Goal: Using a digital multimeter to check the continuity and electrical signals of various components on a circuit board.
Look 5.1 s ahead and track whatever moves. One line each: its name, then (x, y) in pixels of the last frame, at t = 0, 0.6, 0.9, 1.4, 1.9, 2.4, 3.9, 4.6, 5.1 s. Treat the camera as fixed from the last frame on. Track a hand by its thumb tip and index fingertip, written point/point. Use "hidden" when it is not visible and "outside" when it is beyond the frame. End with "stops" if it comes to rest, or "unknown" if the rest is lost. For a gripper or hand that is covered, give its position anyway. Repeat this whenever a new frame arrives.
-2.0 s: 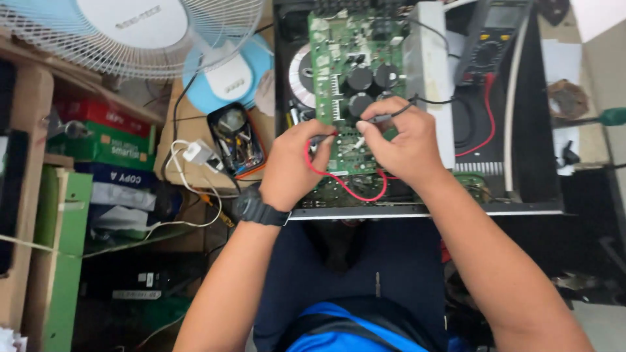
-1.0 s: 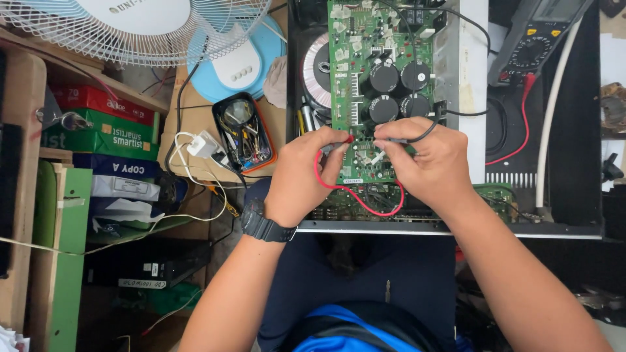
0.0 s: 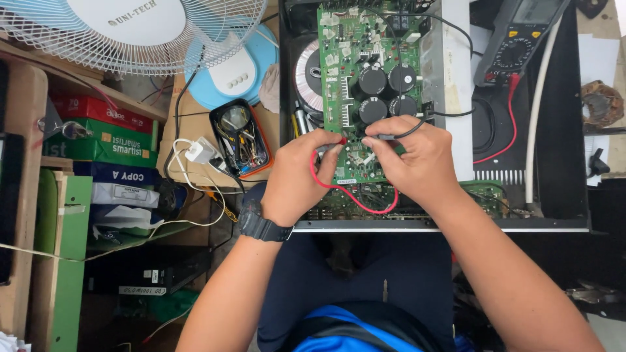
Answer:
black-lead multimeter probe: (381, 137) (382, 136) (382, 136) (378, 138) (379, 138) (378, 139) (379, 136) (388, 133) (402, 130)
right hand: (369, 133)/(363, 131) (370, 134)/(363, 132) (370, 132)/(364, 131) (369, 134)/(361, 133) (371, 139)/(366, 136) (371, 138)/(366, 137) (370, 138)/(365, 136) (371, 134)/(372, 128) (390, 127)/(390, 126)

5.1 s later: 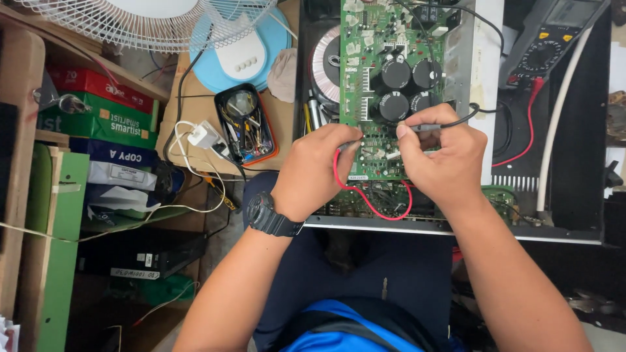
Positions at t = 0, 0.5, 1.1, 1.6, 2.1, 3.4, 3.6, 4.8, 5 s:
black-lead multimeter probe: (423, 128) (421, 130) (436, 124) (425, 127) (420, 127) (410, 136) (409, 138) (410, 134) (414, 133)
right hand: (409, 125)/(410, 123) (406, 123)/(406, 123) (424, 122)/(421, 123) (410, 123)/(411, 123) (403, 125)/(404, 122) (396, 129)/(393, 125) stops

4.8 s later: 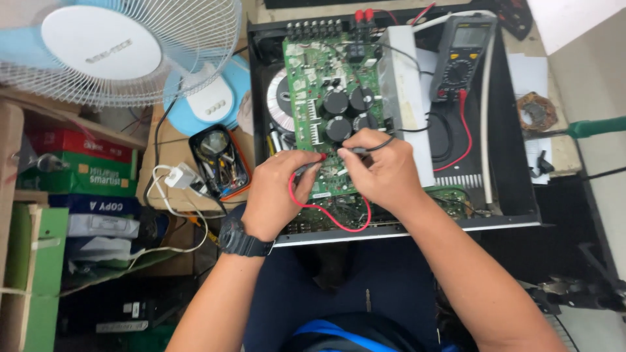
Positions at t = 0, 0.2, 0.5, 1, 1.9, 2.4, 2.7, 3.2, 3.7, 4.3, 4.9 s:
black-lead multimeter probe: (356, 150) (360, 149) (362, 150) (362, 149) (360, 150) (358, 151) (358, 151) (516, 110) (466, 62) (469, 61) (379, 146)
right hand: (344, 149)/(341, 147) (345, 149)/(341, 145) (348, 149)/(345, 144) (349, 148)/(346, 145) (349, 147)/(347, 145) (348, 147)/(346, 146) (347, 148)/(346, 146) (508, 96)/(486, 109) (464, 86)/(469, 72) (461, 82)/(466, 70) (366, 129)/(360, 144)

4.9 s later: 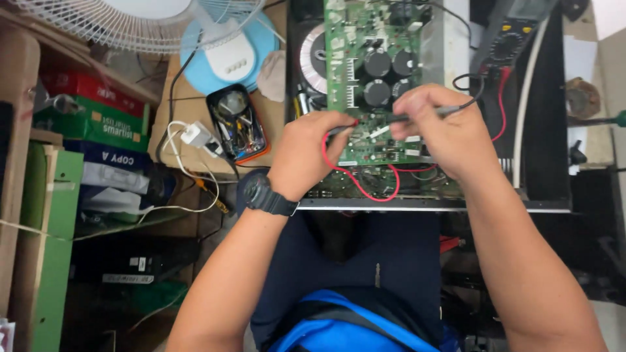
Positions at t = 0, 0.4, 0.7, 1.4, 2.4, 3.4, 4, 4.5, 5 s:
black-lead multimeter probe: (421, 114) (404, 116) (395, 121) (393, 121) (391, 122) (390, 121) (519, 40) (526, 33) (594, 29)
right hand: (411, 93)/(399, 111) (382, 118)/(386, 109) (378, 120)/(377, 116) (378, 121)/(377, 118) (379, 120)/(376, 122) (377, 120)/(375, 119) (500, 46)/(507, 44) (509, 42)/(513, 50) (570, 21)/(553, 38)

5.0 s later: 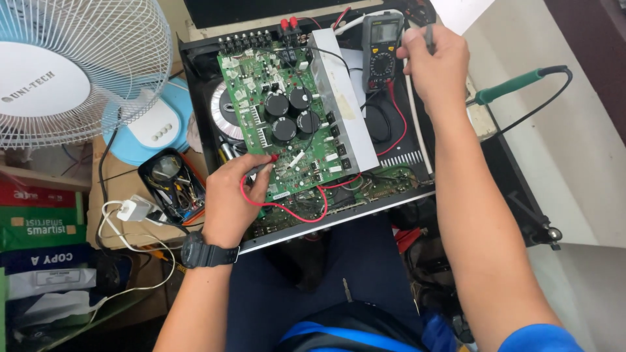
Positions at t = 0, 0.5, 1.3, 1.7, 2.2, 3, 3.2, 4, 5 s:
black-lead multimeter probe: (429, 37) (395, 50) (327, 116) (315, 130) (305, 143) (302, 147) (303, 149) (309, 140) (308, 144)
right hand: (411, 34)/(406, 49) (387, 57)/(391, 64) (318, 119)/(318, 115) (299, 139)/(299, 133) (291, 147)/(287, 143) (291, 152)/(286, 148) (293, 148)/(287, 152) (293, 146)/(291, 139) (296, 149)/(290, 146)

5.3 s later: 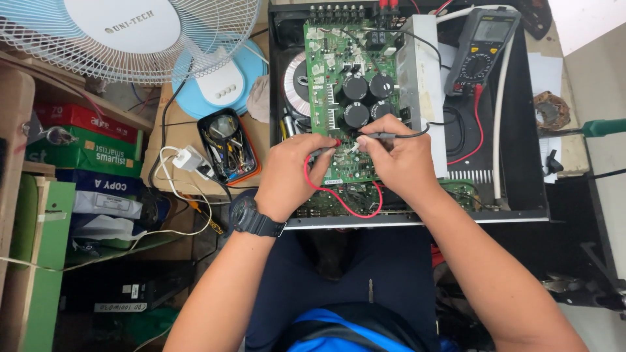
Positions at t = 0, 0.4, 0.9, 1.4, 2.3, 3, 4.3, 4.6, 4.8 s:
black-lead multimeter probe: (380, 136) (378, 138) (377, 139) (514, 108) (485, 60) (478, 59) (531, 120) (428, 108) (392, 118)
right hand: (364, 138)/(360, 132) (363, 139)/(359, 135) (365, 140)/(360, 135) (519, 92)/(496, 107) (479, 69)/(484, 69) (481, 71)/(482, 66) (559, 106)/(526, 100) (408, 116)/(414, 105) (373, 131)/(376, 118)

